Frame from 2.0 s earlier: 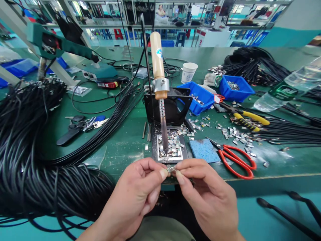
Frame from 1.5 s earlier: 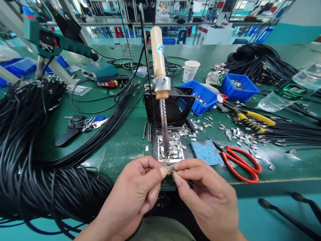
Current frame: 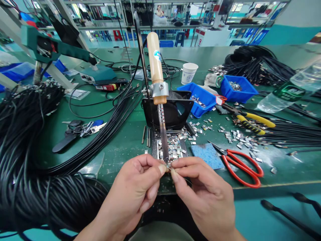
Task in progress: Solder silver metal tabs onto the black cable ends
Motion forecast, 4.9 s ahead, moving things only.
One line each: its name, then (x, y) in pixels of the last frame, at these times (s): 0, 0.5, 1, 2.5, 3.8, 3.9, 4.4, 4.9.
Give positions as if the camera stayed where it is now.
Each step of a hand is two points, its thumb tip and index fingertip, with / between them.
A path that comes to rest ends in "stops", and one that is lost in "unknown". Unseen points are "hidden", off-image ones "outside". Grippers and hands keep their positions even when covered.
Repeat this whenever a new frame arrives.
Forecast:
black cable with silver connector: (168, 165) (168, 165) (169, 164) (169, 164) (168, 166) (168, 166) (170, 174) (170, 177)
left hand: (167, 161)/(160, 173) (169, 161)/(160, 172) (169, 161)/(160, 173) (168, 162)/(160, 173) (166, 162)/(159, 174) (166, 162)/(159, 175) (168, 171)/(161, 181) (170, 174)/(165, 187)

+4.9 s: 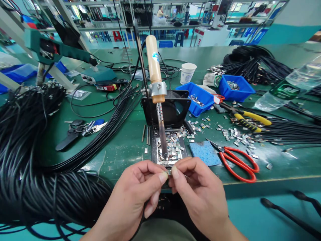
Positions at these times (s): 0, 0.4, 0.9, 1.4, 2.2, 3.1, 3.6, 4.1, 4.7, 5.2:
black cable with silver connector: (169, 172) (168, 166) (166, 162) (166, 160) (166, 161) (166, 160) (166, 160) (166, 161) (166, 163) (170, 181)
thin solder wire: (185, 176) (184, 171) (180, 166) (180, 165) hidden hidden hidden hidden hidden hidden
left hand: (169, 169)/(164, 181) (168, 163)/(164, 175) (166, 160)/(162, 170) (167, 159)/(162, 170) (168, 158)/(160, 169) (167, 159)/(160, 168) (168, 160)/(160, 170) (168, 159)/(160, 169) (168, 161)/(160, 172) (167, 181)/(164, 189)
right hand: (173, 170)/(175, 176) (170, 164)/(174, 171) (169, 158)/(172, 166) (169, 158)/(172, 164) (169, 158)/(172, 165) (169, 157)/(172, 164) (168, 158)/(172, 165) (169, 158)/(171, 165) (169, 160)/(172, 167) unknown

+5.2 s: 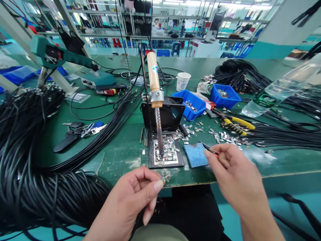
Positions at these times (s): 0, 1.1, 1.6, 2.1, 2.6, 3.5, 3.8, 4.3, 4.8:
black cable with silver connector: (166, 178) (153, 208) (156, 207) (162, 201) (163, 199) (165, 205) (165, 201) stops
blue square sponge: hidden (162, 178) (185, 169) (192, 163) stops
left hand: (164, 178)/(161, 186) (149, 215)/(146, 174) (155, 209)/(156, 185) (164, 208)/(166, 190) (163, 204)/(162, 202) (164, 203)/(164, 208) (165, 199)/(163, 203) (169, 198)/(162, 203) (167, 197)/(160, 204)

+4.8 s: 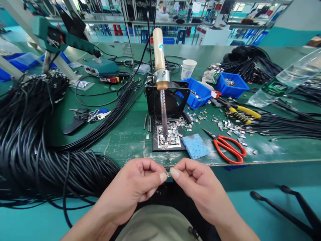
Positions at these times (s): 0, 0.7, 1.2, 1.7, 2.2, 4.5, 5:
black cable with silver connector: (169, 175) (169, 173) (168, 173) (170, 172) (169, 173) (170, 152) (168, 148)
blue square sponge: (195, 146) (195, 146) (195, 146) (195, 146) (195, 146) hidden (196, 136)
thin solder wire: hidden (177, 176) (174, 180) (173, 167) hidden hidden (174, 150)
left hand: (171, 172)/(164, 179) (171, 172)/(168, 178) (171, 171)/(168, 179) (171, 170)/(167, 177) (173, 170)/(167, 177) (169, 147)/(162, 157) (168, 144)/(162, 153)
right hand: (170, 168)/(175, 181) (176, 177)/(168, 175) (182, 181)/(169, 175) (180, 170)/(174, 170) (171, 167)/(173, 182) unknown

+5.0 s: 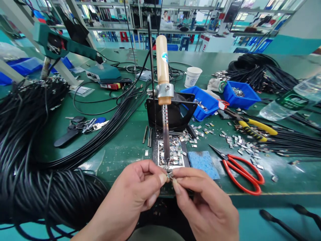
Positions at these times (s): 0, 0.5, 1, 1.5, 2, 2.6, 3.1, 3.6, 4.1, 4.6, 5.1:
black cable with silver connector: (169, 175) (169, 174) (169, 174) (168, 172) (168, 168) (168, 166) (169, 165) (169, 165) (169, 165) (169, 166) (170, 172)
left hand: (170, 170)/(162, 181) (169, 170)/(162, 181) (169, 170)/(161, 181) (170, 168)/(163, 179) (168, 165)/(163, 177) (168, 163)/(163, 174) (170, 163)/(164, 174) (169, 163)/(163, 173) (169, 164)/(163, 173) (169, 163)/(163, 173) (169, 168)/(164, 181)
right hand: (179, 186)/(176, 188) (178, 184)/(175, 187) (178, 183)/(174, 187) (177, 181)/(173, 184) (177, 177)/(173, 180) (176, 175)/(173, 177) (177, 175)/(173, 177) (176, 174)/(172, 177) (177, 175)/(173, 178) (176, 177)/(173, 179) (180, 179)/(179, 182)

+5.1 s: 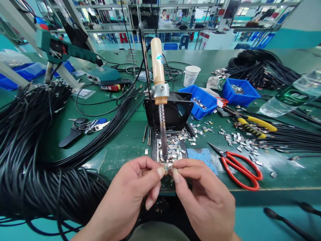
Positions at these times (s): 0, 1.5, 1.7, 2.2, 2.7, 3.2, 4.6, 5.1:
black cable with silver connector: (168, 169) (175, 212) (175, 211) (172, 210) (169, 203) stops
left hand: (166, 165)/(162, 177) (168, 210)/(175, 223) (167, 211)/(175, 221) (164, 208)/(173, 222) (164, 202)/(168, 210) (168, 202)/(167, 209) (170, 196)/(164, 207) (172, 194)/(162, 206)
right hand: (178, 175)/(176, 178) (187, 210)/(174, 213) (189, 209)/(176, 218) (192, 216)/(176, 217) (188, 209)/(173, 206) (173, 197)/(175, 217) (172, 195)/(180, 219) (171, 194)/(176, 216)

